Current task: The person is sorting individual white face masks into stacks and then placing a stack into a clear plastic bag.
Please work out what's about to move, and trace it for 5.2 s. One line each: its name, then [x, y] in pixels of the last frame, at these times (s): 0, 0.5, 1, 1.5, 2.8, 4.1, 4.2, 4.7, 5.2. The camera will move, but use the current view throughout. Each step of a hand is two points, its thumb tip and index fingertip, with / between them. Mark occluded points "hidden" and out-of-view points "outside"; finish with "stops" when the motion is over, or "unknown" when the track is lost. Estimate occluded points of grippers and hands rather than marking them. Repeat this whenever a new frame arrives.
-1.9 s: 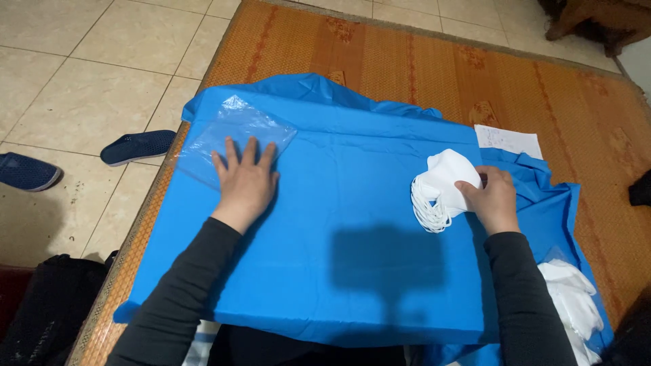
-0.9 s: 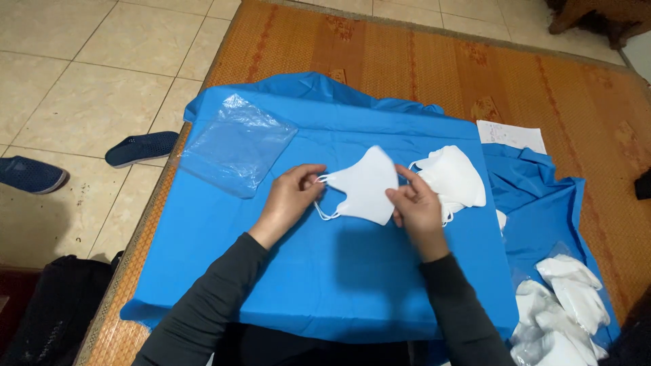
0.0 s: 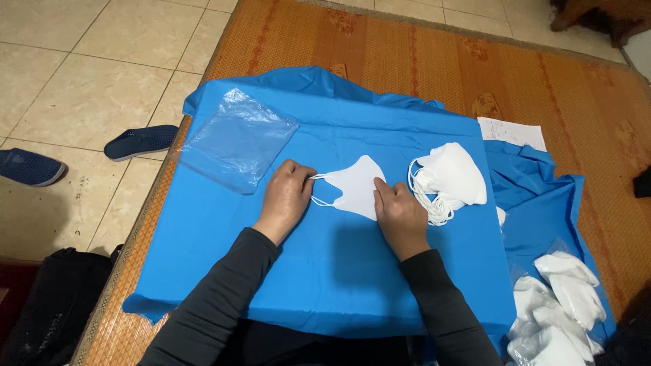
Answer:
white face mask: [457, 174] [457, 174] [452, 173] [448, 161] [360, 187] [362, 188] [362, 188] [362, 188] hidden
white face mask: hidden hidden hidden hidden [460, 175] [457, 172] [457, 171] [455, 171] [380, 173]
left hand: [311, 181]/[314, 174] [316, 180]/[310, 167] [318, 179]/[311, 170] [318, 181]/[312, 171] [315, 183]/[319, 171] [319, 176]/[313, 171] [319, 177]/[313, 171] [320, 177]/[312, 169] [334, 191]/[325, 145]
right hand: [376, 192]/[377, 179] [461, 184]/[483, 168] [453, 189]/[483, 173] [468, 176]/[473, 174] [378, 201]/[378, 184] [463, 194]/[488, 171] [462, 192]/[488, 169] [477, 180]/[488, 173] [406, 192]/[409, 166]

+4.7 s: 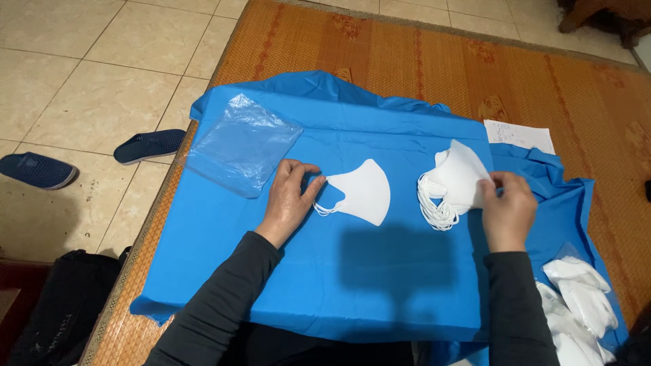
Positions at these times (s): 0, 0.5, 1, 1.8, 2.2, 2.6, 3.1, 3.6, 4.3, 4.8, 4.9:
white face mask: [460, 174] [383, 176] [365, 188] [367, 192] [367, 192] [367, 192] [367, 192] hidden hidden hidden hidden
white face mask: hidden [462, 176] [462, 176] [462, 176] [462, 176] [460, 179] [460, 168] [379, 174] [365, 191] stops
left hand: [324, 179]/[316, 172] [337, 194]/[328, 148] [324, 182]/[325, 160] [323, 183]/[319, 163] [323, 182]/[318, 163] [324, 182]/[318, 163] [325, 184]/[321, 164] [331, 183]/[328, 152] [321, 189]/[324, 172] [323, 191]/[323, 171] [326, 187]/[320, 170]
right hand: [481, 183]/[493, 176] [409, 194]/[412, 169] [383, 203]/[390, 177] [449, 185]/[454, 171] [469, 194]/[492, 173] [468, 193]/[485, 182] [484, 177]/[488, 172] [403, 194]/[411, 162] [383, 205]/[384, 184] [384, 207]/[386, 186] [401, 204]/[402, 185]

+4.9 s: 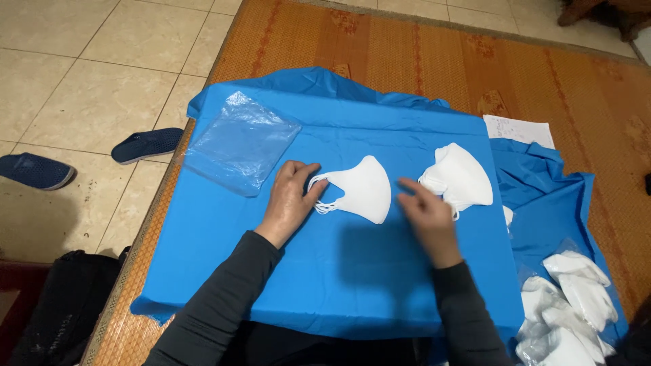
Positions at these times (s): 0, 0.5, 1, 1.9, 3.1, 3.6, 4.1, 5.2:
white face mask: [465, 176] [465, 176] [458, 175] [451, 162] [362, 189] [363, 195] stops
white face mask: hidden hidden hidden hidden [459, 173] [459, 173] [457, 174] [391, 174]
left hand: [324, 185]/[317, 167] [316, 170]/[316, 164] [314, 168]/[317, 165] [328, 180]/[326, 165] [320, 186]/[323, 170] [322, 172]/[314, 160] [317, 169]/[314, 161] [329, 186]/[338, 160]
right hand: [399, 201]/[400, 181] [468, 192]/[494, 166] [467, 191]/[484, 168] [468, 178]/[460, 174] [379, 210]/[383, 188] [451, 188]/[454, 172] [464, 190]/[486, 166] [424, 179]/[420, 176]

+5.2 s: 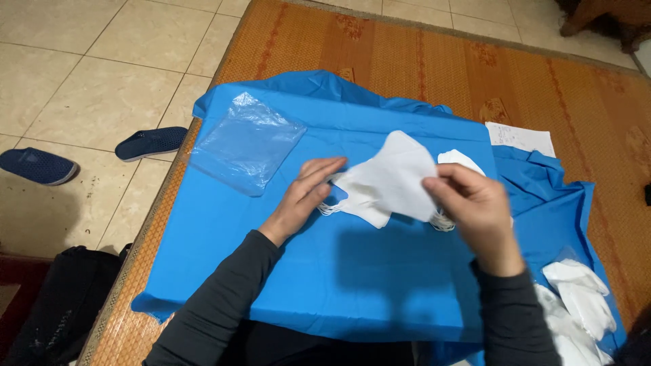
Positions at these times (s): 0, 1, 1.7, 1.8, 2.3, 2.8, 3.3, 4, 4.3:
white face mask: [397, 178] [367, 192] [368, 192] [368, 192] [368, 192] [368, 192] [368, 192] hidden hidden
white face mask: hidden [465, 180] [465, 180] [465, 180] [465, 180] [463, 179] [469, 171] [410, 181] [371, 186]
left hand: [334, 188]/[343, 163] [326, 190]/[329, 172] [326, 187]/[323, 168] [328, 181]/[321, 165] [323, 175]/[319, 165] [326, 178]/[321, 166] [325, 178]/[321, 164] [337, 189]/[339, 157] [324, 179]/[323, 153]
right hand: [429, 184]/[424, 180] [385, 197]/[386, 181] [414, 192]/[418, 174] [444, 186]/[450, 170] [466, 195]/[487, 175] [467, 194]/[492, 166] [491, 180]/[501, 168] [444, 185]/[448, 181] [393, 196]/[404, 172]

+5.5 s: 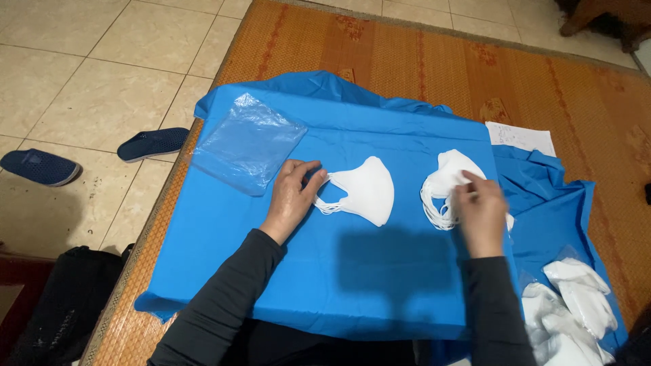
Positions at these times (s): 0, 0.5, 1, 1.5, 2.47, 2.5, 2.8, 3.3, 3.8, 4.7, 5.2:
white face mask: [457, 175] [460, 181] [460, 179] [444, 169] [368, 190] stops
white face mask: hidden hidden hidden hidden [469, 183] [469, 183] [469, 183] [469, 183] [469, 183] [465, 179] [459, 174]
left hand: [325, 175]/[319, 165] [323, 173]/[319, 166] [324, 174]/[319, 166] [330, 181]/[325, 162] [326, 183]/[327, 166] [327, 184]/[327, 167] [324, 189]/[328, 169] [331, 189]/[327, 170] [329, 182]/[324, 165] stops
right hand: [459, 188]/[464, 173] [469, 195]/[488, 178] [469, 196]/[486, 185] [459, 182]/[464, 177] [385, 204]/[388, 183] [384, 203]/[387, 183] [387, 205]/[388, 186] [404, 204]/[407, 186] [474, 195]/[500, 168] [467, 198]/[492, 168] [487, 177]/[490, 173]

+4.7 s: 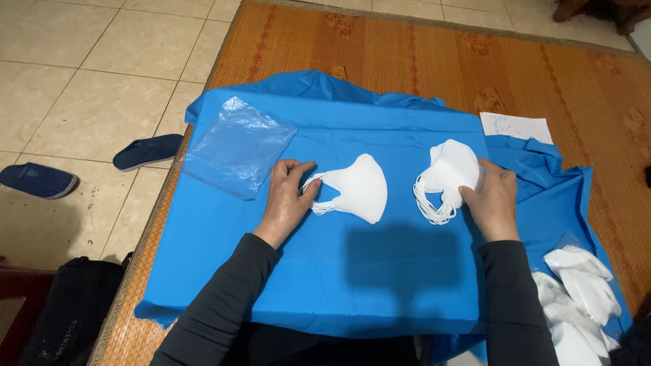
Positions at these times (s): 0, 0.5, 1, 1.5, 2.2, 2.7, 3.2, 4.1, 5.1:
white face mask: [455, 171] [445, 166] [370, 177] [358, 187] stops
white face mask: hidden hidden [456, 174] [456, 174] [456, 174] [456, 174] [451, 173] [450, 172] [435, 171]
left hand: [318, 182]/[313, 163] [320, 180]/[313, 160] [322, 180]/[320, 153] [313, 185]/[316, 167] [320, 186]/[311, 167] [313, 170]/[307, 158] [314, 172]/[307, 159] [319, 176]/[310, 161] [318, 177]/[317, 164]
right hand: [459, 190]/[483, 158] [475, 168]/[478, 164] [396, 187]/[403, 162] [378, 193]/[379, 175] [387, 193]/[383, 182] [464, 181]/[484, 159] [462, 182]/[480, 169] [463, 185]/[475, 175] [468, 171]/[468, 163]

